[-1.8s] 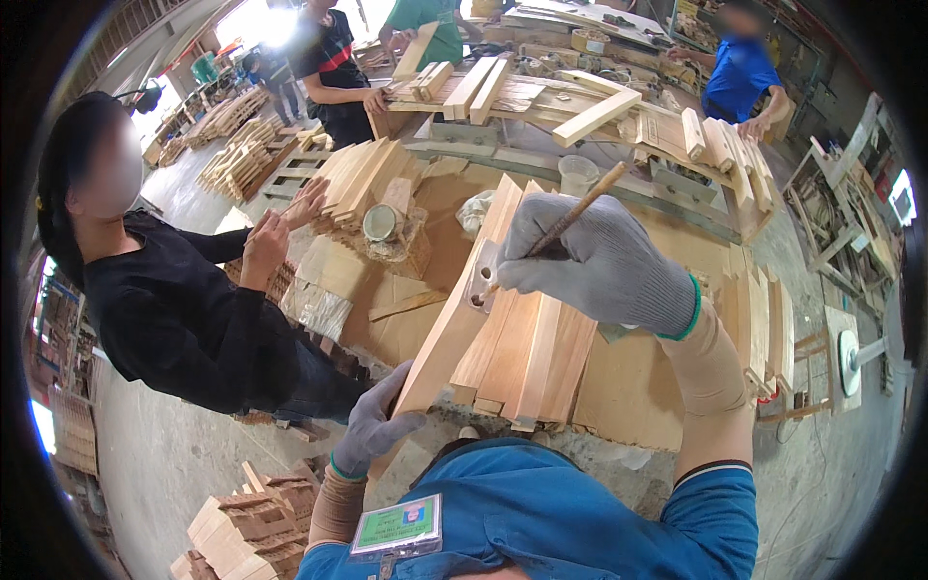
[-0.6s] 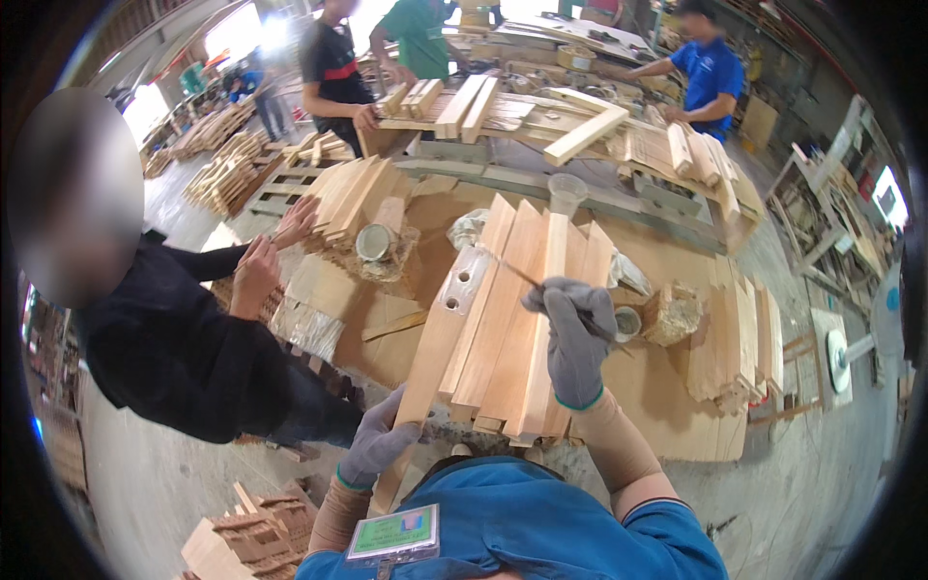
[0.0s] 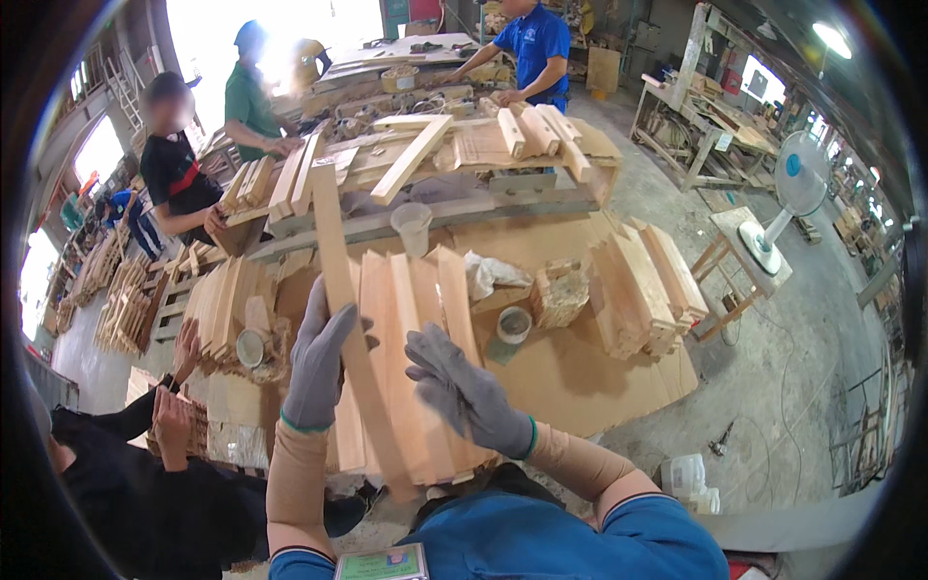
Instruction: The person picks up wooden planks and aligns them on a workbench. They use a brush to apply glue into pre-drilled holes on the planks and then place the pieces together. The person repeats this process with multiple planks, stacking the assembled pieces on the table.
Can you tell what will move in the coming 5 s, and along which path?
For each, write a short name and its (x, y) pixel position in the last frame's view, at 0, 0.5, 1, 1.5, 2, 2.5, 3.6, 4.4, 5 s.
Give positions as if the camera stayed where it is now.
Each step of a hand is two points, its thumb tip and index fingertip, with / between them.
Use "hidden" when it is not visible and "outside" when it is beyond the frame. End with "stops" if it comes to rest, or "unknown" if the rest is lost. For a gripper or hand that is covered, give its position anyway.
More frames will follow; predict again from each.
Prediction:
thin glue brush: (519, 259) (581, 210) (531, 148) (555, 183) (534, 211) (245, 304) (272, 327) (264, 326) (306, 346)
long wooden plank with two holes: (352, 336) (546, 171) (519, 129) (528, 144) stops
long wooden plank with two holes: (412, 341) (412, 341) (412, 341) (412, 341) (320, 387) (259, 502) (257, 492) (249, 459) (271, 450)
left hand: (345, 305)/(345, 279) (481, 232)/(445, 193) (338, 323)/(305, 301) (420, 337)/(381, 342) (300, 359)/(317, 345) (258, 508)/(284, 502) (260, 501)/(278, 497) (258, 462)/(269, 455) (283, 471)/(292, 454)
right hand: (419, 395)/(432, 322) (546, 230)/(569, 191) (525, 151)/(525, 147) (537, 184)/(539, 176) (520, 199)/(513, 197) (238, 310)/(239, 309) (267, 324)/(268, 324) (258, 312)/(258, 319) (305, 337)/(306, 342)

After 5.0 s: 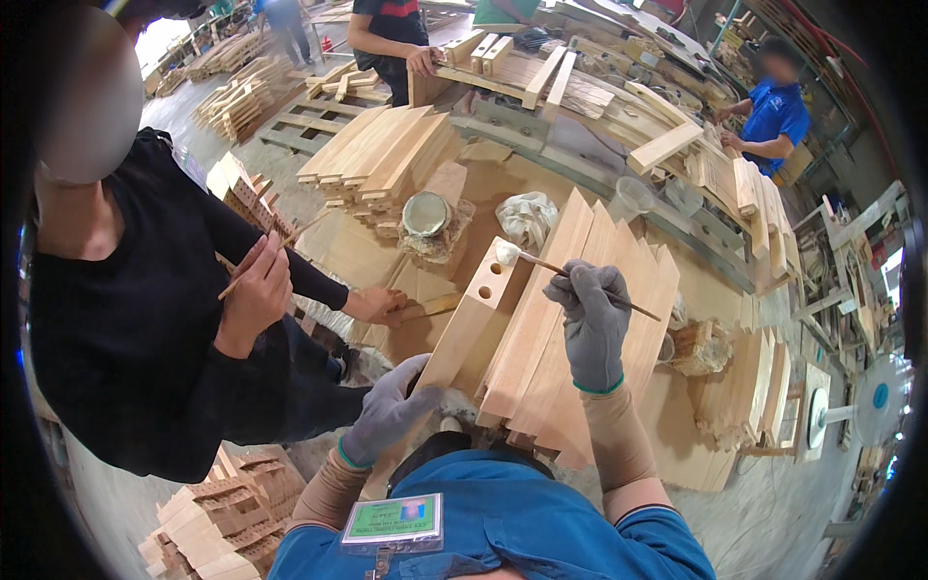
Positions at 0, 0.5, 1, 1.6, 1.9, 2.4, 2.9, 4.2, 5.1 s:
thin glue brush: (577, 283) (607, 312) (586, 344) (633, 275) (614, 269) (623, 251) (630, 256) (619, 321) (641, 366)
long wooden plank with two holes: (442, 362) (468, 377) (465, 379) (465, 382) (466, 382) (466, 386) (466, 390) (452, 389) (505, 410)
left hand: (440, 391)/(442, 367) (461, 407)/(455, 377) (463, 404)/(458, 375) (458, 414)/(450, 381) (460, 414)/(454, 381) (454, 417)/(453, 379) (458, 419)/(453, 382) (444, 429)/(451, 388) (492, 444)/(495, 408)
right hand: (583, 273)/(583, 279) (597, 315)/(615, 314) (578, 350)/(604, 350) (589, 278)/(598, 291) (560, 284)/(578, 293) (581, 260)/(592, 269) (581, 270)/(599, 277) (598, 328)/(621, 339) (619, 369)/(637, 380)

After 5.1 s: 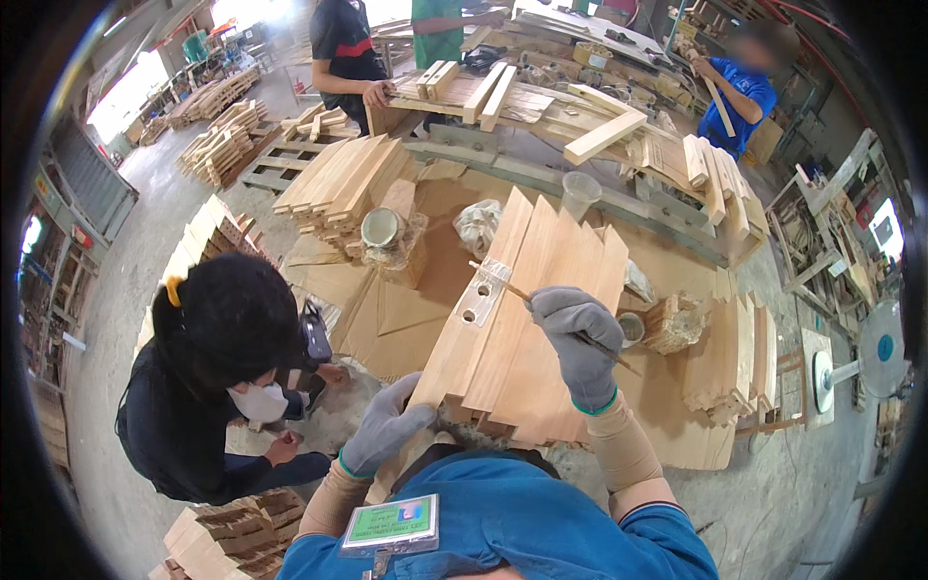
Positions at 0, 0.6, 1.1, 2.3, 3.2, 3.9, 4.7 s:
thin glue brush: (555, 316) (651, 330) (694, 336) hidden hidden (684, 448) hidden
long wooden plank with two holes: (439, 374) (611, 310) (702, 209) (687, 173) stops
left hand: (434, 411)/(440, 382) (605, 299)/(595, 312) (716, 194)/(685, 158) (546, 369)/(503, 353) (464, 401)/(459, 377) (595, 417)/(599, 404) (650, 442)/(637, 428)
right hand: (536, 322)/(551, 329) (695, 333)/(703, 300) (682, 319)/(676, 292) (805, 265)/(812, 261) (634, 390)/(645, 364) (674, 438)/(691, 425) (720, 405)/(741, 386)

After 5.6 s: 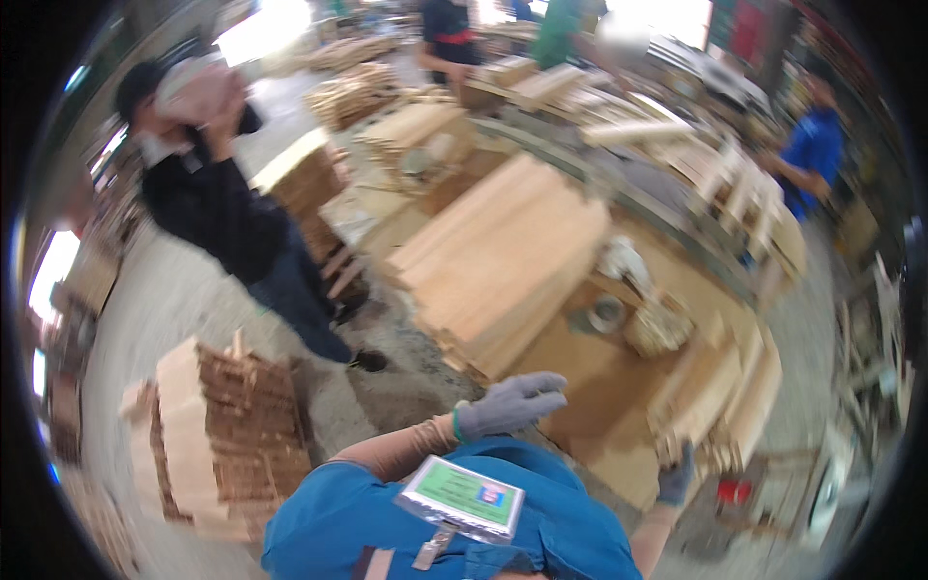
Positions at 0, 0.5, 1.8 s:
pair of short drilled wooden planks: (702, 394) (642, 331) (346, 212)
left hand: (558, 401)/(560, 388) (630, 367)/(634, 331) (359, 265)/(370, 239)
right hand: (689, 444)/(683, 438) (604, 424)/(643, 399) (437, 152)/(437, 148)

